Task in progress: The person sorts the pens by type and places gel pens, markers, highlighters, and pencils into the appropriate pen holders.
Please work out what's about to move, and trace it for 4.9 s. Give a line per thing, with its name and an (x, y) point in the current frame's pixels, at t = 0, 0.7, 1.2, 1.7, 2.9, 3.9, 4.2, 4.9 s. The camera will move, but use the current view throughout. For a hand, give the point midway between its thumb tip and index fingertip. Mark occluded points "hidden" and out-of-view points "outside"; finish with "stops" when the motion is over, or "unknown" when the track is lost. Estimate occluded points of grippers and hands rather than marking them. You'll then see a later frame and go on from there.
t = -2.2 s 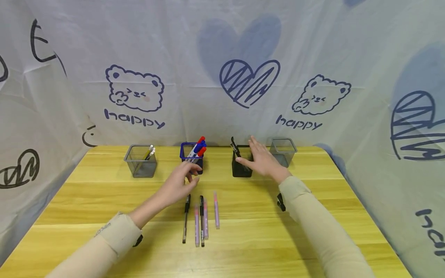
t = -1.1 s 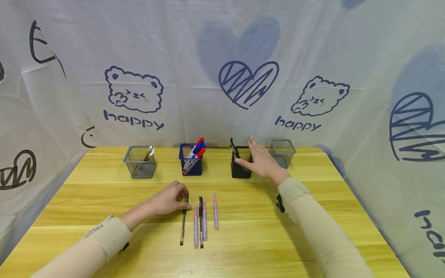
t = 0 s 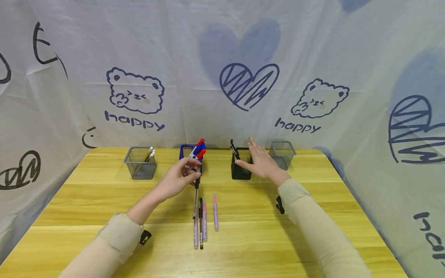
black gel pen: (196, 193) (219, 149) (231, 143) (235, 153) hidden hidden hidden hidden
left hand: (200, 168) (210, 131) (220, 129) (228, 143) (224, 149) (204, 194) (204, 200) (203, 203)

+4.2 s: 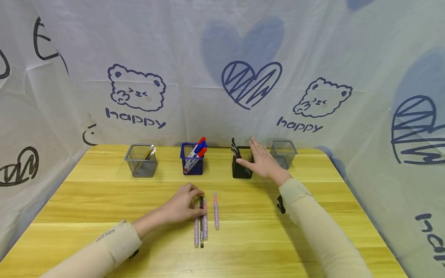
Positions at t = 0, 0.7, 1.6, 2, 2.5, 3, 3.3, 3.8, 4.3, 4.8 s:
black gel pen: (202, 222) (202, 221) (202, 210) (207, 200) (219, 172) (227, 140) (232, 141) (237, 151) hidden hidden
left hand: (205, 199) (204, 201) (205, 188) (209, 179) (218, 152) (220, 127) (224, 128) (230, 139) (232, 147) (233, 149)

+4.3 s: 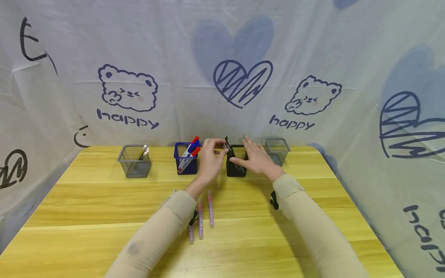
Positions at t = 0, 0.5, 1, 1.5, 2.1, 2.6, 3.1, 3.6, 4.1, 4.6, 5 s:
pink highlighter: (191, 234) (191, 234) (191, 234) (191, 234) (191, 234) (188, 220) (186, 218) (189, 211) (202, 185) (235, 151) (257, 140)
gray mesh pen holder: (276, 151) (276, 151) (276, 151) (276, 151) (276, 151) (273, 153) (273, 157) (274, 161) stops
left hand: (226, 145) (226, 147) (214, 155) (197, 180) (194, 199) (194, 203) (192, 203) (194, 193) (204, 169) (229, 139) (248, 131)
right hand: (235, 148) (243, 143) (266, 137) (273, 140) unknown

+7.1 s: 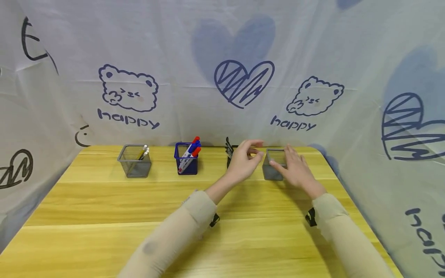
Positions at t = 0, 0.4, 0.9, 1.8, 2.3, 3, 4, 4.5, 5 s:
pink highlighter: (200, 222) (200, 222) (200, 222) (200, 219) (197, 216) (206, 195) (250, 150) (266, 148) (269, 154)
left hand: (260, 147) (236, 159) (210, 185) (203, 205) (201, 202) (207, 180) (243, 141) (258, 139) (265, 149)

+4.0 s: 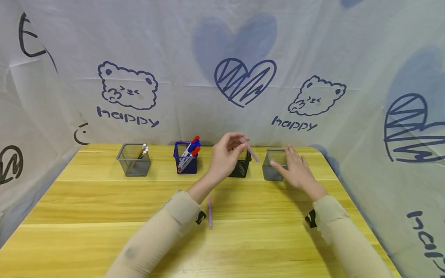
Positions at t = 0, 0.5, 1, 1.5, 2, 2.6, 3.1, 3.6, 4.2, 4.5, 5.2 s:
pink highlighter: (250, 150) (267, 148) (269, 154) (271, 158) stops
pink highlighter: (210, 212) (210, 212) (210, 212) (210, 212) (210, 212) (210, 212) (210, 212) (210, 212) (207, 211) (209, 204) (220, 185)
left hand: (243, 140) (258, 139) (265, 149) (268, 155) (265, 154) (236, 160) (216, 176) (212, 194) (212, 196) (213, 191) (222, 169)

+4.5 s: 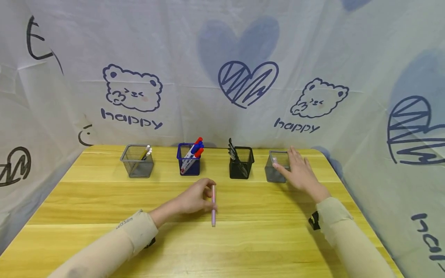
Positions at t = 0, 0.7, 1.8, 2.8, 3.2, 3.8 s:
pink highlighter: (213, 205) (225, 187) (268, 146) (275, 157) (276, 160) hidden
left hand: (215, 193) (225, 170) (257, 134) (269, 152) (270, 154) (260, 149)

